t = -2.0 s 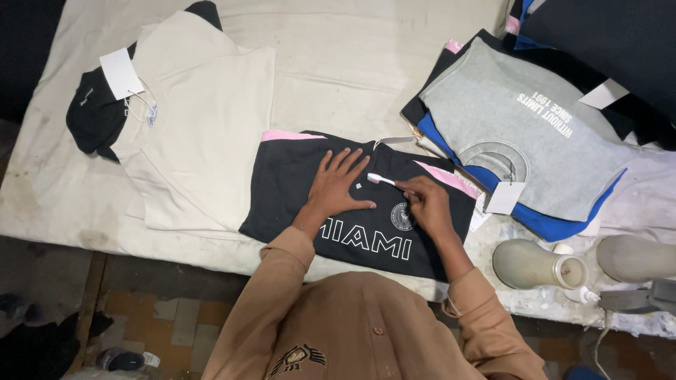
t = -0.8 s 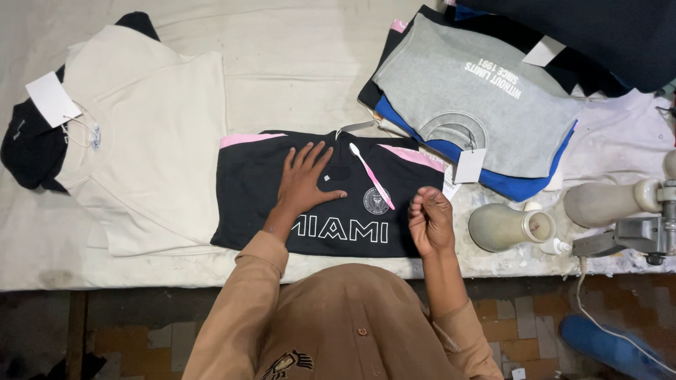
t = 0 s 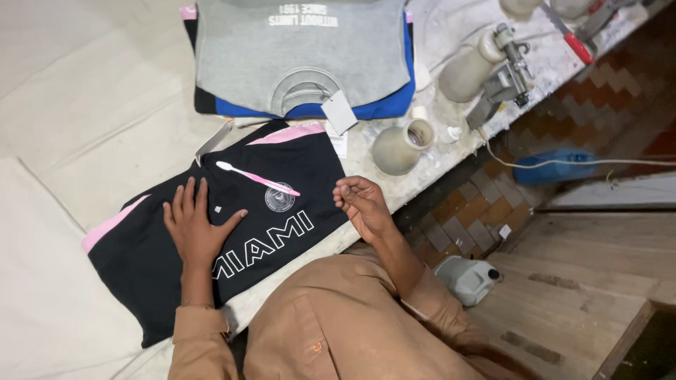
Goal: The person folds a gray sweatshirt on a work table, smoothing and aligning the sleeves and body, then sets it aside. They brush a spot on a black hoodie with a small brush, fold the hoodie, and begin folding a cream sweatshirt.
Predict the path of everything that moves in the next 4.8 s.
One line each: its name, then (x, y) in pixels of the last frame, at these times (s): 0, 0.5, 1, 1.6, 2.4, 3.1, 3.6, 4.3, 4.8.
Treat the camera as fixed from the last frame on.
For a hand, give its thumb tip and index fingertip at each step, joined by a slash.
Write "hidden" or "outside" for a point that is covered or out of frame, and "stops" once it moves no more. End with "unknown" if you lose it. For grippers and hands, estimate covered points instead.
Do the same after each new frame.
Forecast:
pink and white toothbrush: (258, 178) (258, 178) (258, 178) (252, 175) (303, 175) (257, 190) (252, 183) (280, 171) (266, 172)
left hand: (247, 211)/(202, 180) (241, 215)/(201, 186) (239, 212)/(200, 185) (243, 204)/(199, 175) (243, 205)/(202, 179) (240, 209)/(200, 178) (240, 209)/(201, 179) (215, 210)/(207, 202) (210, 210)/(206, 208)
right hand: (346, 189)/(342, 186) (430, 204)/(421, 189) (434, 200)/(435, 193) (279, 188)/(276, 170) (308, 194)/(293, 172) (291, 193)/(266, 186) (273, 182)/(258, 178) (293, 179)/(282, 172) (277, 184)/(269, 171)

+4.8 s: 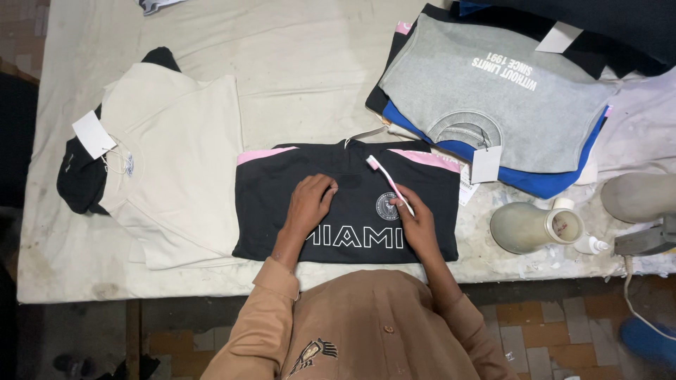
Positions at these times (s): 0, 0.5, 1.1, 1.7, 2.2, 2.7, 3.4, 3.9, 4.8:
pink and white toothbrush: (392, 184) (456, 227) (582, 218) stops
left hand: (334, 190)/(333, 186) (363, 262)/(365, 257) (427, 274)/(426, 270) (472, 271)/(471, 265) (414, 264)/(413, 258) (397, 260)/(399, 257) (344, 262)/(345, 257) (247, 306)/(243, 303) (225, 232)/(224, 218)
right hand: (397, 199)/(395, 184) (464, 251)/(463, 241) (585, 265)/(599, 260) (485, 286)/(487, 263) (507, 297)/(501, 285) (495, 303)/(503, 302) (439, 267)/(446, 248) (416, 246)/(416, 232) (422, 171)/(433, 163)

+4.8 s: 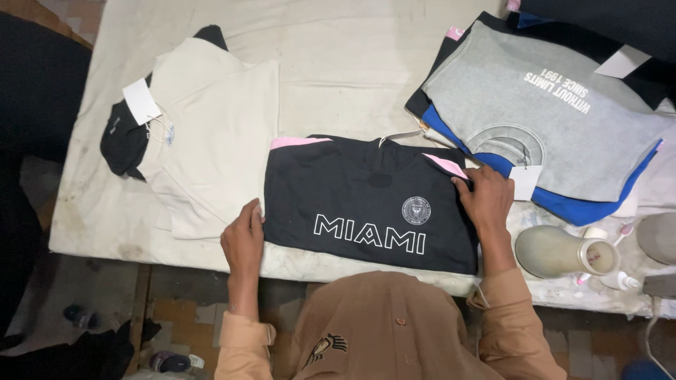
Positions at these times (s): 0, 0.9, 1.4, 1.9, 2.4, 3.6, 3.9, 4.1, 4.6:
black and pink MIAMI hoodie: (370, 204) (376, 202) (405, 197) (385, 128) (373, 165) (374, 174) (374, 172) stops
left hand: (253, 212)/(253, 199) (312, 160)/(309, 146) (248, 172)/(246, 172) unknown
right hand: (455, 181)/(466, 175) (455, 177)/(458, 172) (573, 193)/(573, 192) outside (452, 263)/(457, 272) (465, 262)/(470, 246) (464, 238)/(468, 226) (467, 201)/(471, 193) (383, 160)/(382, 150)

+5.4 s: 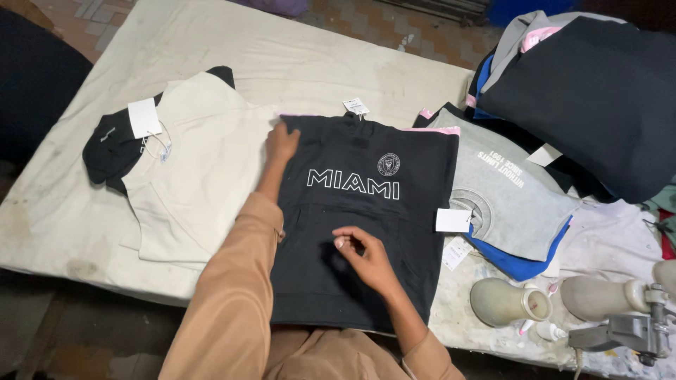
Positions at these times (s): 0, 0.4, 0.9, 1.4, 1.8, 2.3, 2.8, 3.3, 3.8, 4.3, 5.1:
black and pink MIAMI hoodie: (361, 216) (380, 247) (304, 330) (370, 232) (344, 240) (356, 262) (358, 251) (354, 246) (347, 258) (354, 257) (374, 241)
left hand: (308, 126)/(293, 122) (346, 215)/(335, 171) (293, 311)/(266, 252) (349, 105)/(338, 51) (257, 299)/(240, 283) (235, 317)/(237, 319) (240, 302)/(233, 302) (299, 284)/(281, 256) (403, 282)/(397, 248) (391, 277)/(380, 243) (183, 263)/(181, 232)
right hand: (342, 240)/(341, 229) (410, 244)/(402, 221) outside (532, 239)/(534, 238) (406, 303)/(428, 293) (420, 343)/(423, 334) (363, 314)/(379, 296) (598, 290)/(595, 269) outside outside (338, 306)/(339, 268)

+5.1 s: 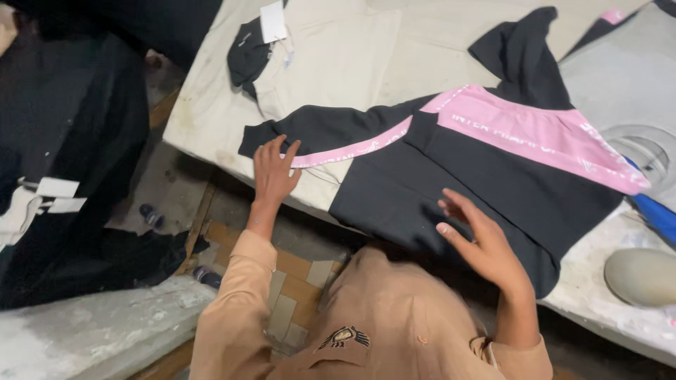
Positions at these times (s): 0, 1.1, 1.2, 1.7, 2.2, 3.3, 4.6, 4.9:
black and pink MIAMI hoodie: (491, 179) (479, 186) (477, 191) (476, 186) (476, 186) (481, 174) (507, 160) (509, 160)
left hand: (300, 165)/(300, 136) (241, 56)/(222, 42) (249, 42)/(236, 36) (518, 202)/(517, 154) (396, 131)/(384, 113) (417, 128)/(406, 112) outside outside
right hand: (441, 229)/(448, 193) (548, 337)/(554, 326) (572, 349)/(577, 340) (554, 296)/(559, 283) (565, 207)/(571, 206) (579, 198)/(581, 215) (495, 143)/(513, 119) (503, 142)/(514, 120)

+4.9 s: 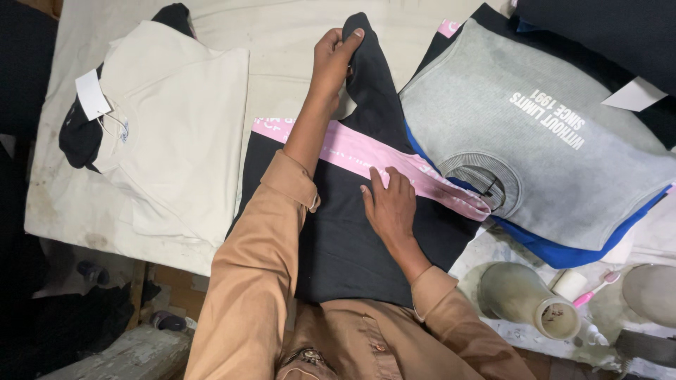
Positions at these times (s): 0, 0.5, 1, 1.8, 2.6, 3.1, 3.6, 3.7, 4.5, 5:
black and pink MIAMI hoodie: (354, 211) (347, 222) (335, 228) (347, 225) (332, 250) (346, 220) (335, 257) (335, 257) (338, 250) (366, 259)
left hand: (369, 14)/(366, 31) (299, 91)/(299, 91) (282, 198)/(258, 181) (255, 277)/(245, 258) (234, 157)/(259, 161) (259, 200)/(258, 196) (322, 300)/(331, 268) (313, 285)/(333, 251) (286, 203)/(238, 184) (265, 192)/(273, 173)
right hand: (357, 182)/(363, 158) (405, 195)/(407, 186) (377, 204)/(399, 179) (387, 317)/(411, 303) (470, 263)/(470, 250) (430, 281)/(442, 275) (323, 297)/(329, 275) (338, 273)/(341, 245) (419, 292)/(462, 297) (504, 322)/(525, 289)

